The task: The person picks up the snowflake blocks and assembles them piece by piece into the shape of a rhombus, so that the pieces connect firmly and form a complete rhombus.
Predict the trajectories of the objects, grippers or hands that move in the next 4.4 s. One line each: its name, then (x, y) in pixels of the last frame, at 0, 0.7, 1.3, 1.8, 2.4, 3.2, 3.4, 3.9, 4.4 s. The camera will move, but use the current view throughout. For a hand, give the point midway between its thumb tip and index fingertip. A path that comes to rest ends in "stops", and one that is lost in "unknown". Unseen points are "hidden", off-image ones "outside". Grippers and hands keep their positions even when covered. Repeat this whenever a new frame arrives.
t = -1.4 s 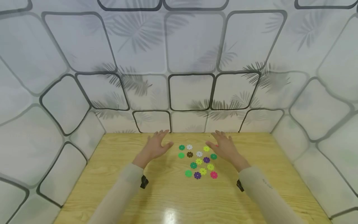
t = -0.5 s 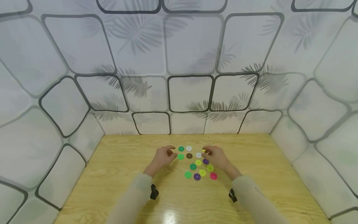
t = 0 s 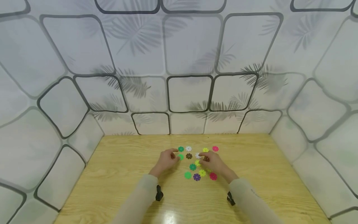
light green snowflake block: (181, 157) (181, 157) (181, 157) (181, 157) (180, 154) (180, 149) (181, 149) (184, 149) (185, 149)
yellow snowflake block: (197, 163) (197, 163) (197, 163) (198, 162) (198, 162) (194, 152) (193, 151) (192, 149) (190, 149)
left hand: (179, 154) (180, 155) (181, 156) (181, 157) (180, 153) (179, 146) (180, 145) (183, 146) (185, 146)
right hand: (199, 159) (197, 160) (197, 162) (197, 163) (199, 161) (195, 152) (193, 150) (192, 148) (191, 148)

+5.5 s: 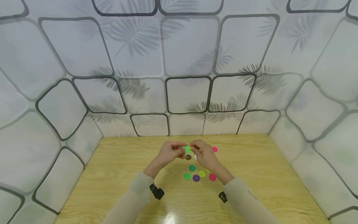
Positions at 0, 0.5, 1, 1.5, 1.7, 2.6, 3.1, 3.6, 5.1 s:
light green snowflake block: (187, 150) (184, 149) (181, 147) (179, 146) (179, 146) (179, 146) (178, 146) (179, 146) (181, 148)
yellow snowflake block: (190, 149) (189, 149) (185, 147) (184, 146) (184, 146) (184, 146) (183, 145) (183, 146) (186, 148)
purple snowflake block: (203, 163) (203, 163) (203, 163) (203, 163) (203, 163) (203, 163) (205, 162) (202, 156) (193, 146)
left hand: (186, 147) (185, 147) (182, 146) (181, 145) (180, 145) (180, 145) (180, 144) (180, 144) (183, 146)
right hand: (190, 148) (192, 149) (200, 153) (204, 159) (205, 160) (204, 162) (204, 162) (202, 154) (193, 145)

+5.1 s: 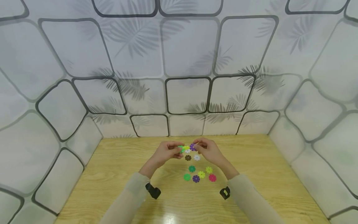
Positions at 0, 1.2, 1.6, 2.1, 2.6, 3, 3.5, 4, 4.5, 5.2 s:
light green snowflake block: (181, 148) (182, 147) (182, 146) (183, 146) (183, 145) (184, 146) (184, 146) (180, 147) (177, 147) (174, 146)
yellow snowflake block: (186, 148) (187, 147) (187, 146) (188, 145) (188, 145) (189, 146) (188, 145) (186, 146) (184, 146) (179, 145)
purple snowflake block: (193, 147) (193, 147) (193, 146) (194, 144) (195, 144) (194, 144) (193, 144) (192, 147) (191, 147) (185, 145)
left hand: (183, 147) (184, 145) (184, 145) (185, 144) (185, 144) (185, 145) (185, 144) (190, 146) (189, 146) (185, 144)
right hand: (193, 145) (193, 144) (193, 143) (194, 142) (195, 141) (194, 142) (194, 142) (193, 144) (193, 143) (193, 160)

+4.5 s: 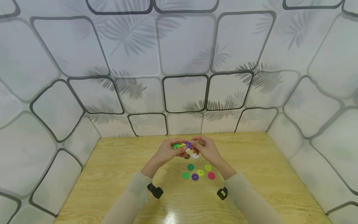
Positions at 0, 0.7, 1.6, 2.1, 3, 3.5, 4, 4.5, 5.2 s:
purple snowflake block: (189, 146) (183, 143) (182, 142) (182, 142) (183, 144) stops
teal green snowflake block: (191, 167) (191, 167) (191, 167) (190, 165) (190, 144) stops
left hand: (187, 145) (183, 143) (181, 142) (181, 142) (182, 144) stops
right hand: (191, 141) (191, 159) (190, 167) (190, 163) (191, 145) (191, 144) stops

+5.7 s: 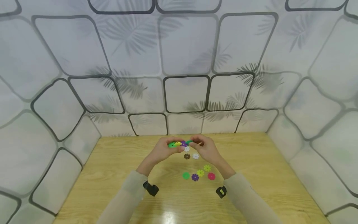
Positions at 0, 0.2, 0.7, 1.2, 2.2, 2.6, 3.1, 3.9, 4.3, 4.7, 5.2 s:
yellow snowflake block: (178, 144) (178, 144) (175, 145) (173, 142) stops
purple snowflake block: (183, 144) (184, 144) (182, 144) (180, 142) (176, 139) stops
teal green snowflake block: (189, 142) (188, 142) (187, 143) (186, 142) (182, 139) stops
yellow snowflake block: (207, 168) (207, 168) (207, 168) (207, 168) (207, 168) (207, 168) (207, 168) (207, 167) (207, 167) (202, 155) (197, 145)
left hand: (185, 144) (185, 144) (184, 144) (183, 140) (180, 138) stops
right hand: (189, 143) (189, 143) (187, 144) (193, 145) (206, 159) (208, 165) (206, 166) (207, 166) (207, 165) (203, 155) (198, 145)

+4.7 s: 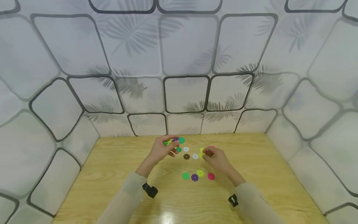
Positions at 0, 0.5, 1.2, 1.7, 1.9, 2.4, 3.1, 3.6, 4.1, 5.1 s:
yellow snowflake block: (169, 141) (171, 141) (172, 141) (173, 141) (173, 141) (173, 141) (174, 144) (176, 147) (174, 147) (169, 143)
purple snowflake block: (175, 139) (176, 138) (178, 139) (179, 139) (179, 139) (178, 139) (180, 142) (181, 144) (178, 144) (174, 140)
yellow snowflake block: (202, 155) (197, 145) (193, 142) (190, 142) (190, 142) (190, 143) (190, 143) (191, 141) (189, 141) (185, 137)
left hand: (179, 139) (180, 139) (182, 138) (182, 138) (183, 138) (182, 139) (184, 140) (188, 142) (185, 141) (181, 136)
right hand: (202, 155) (198, 146) (194, 143) (191, 142) (191, 141) (190, 142) (190, 143) (190, 142) (196, 144) (206, 165)

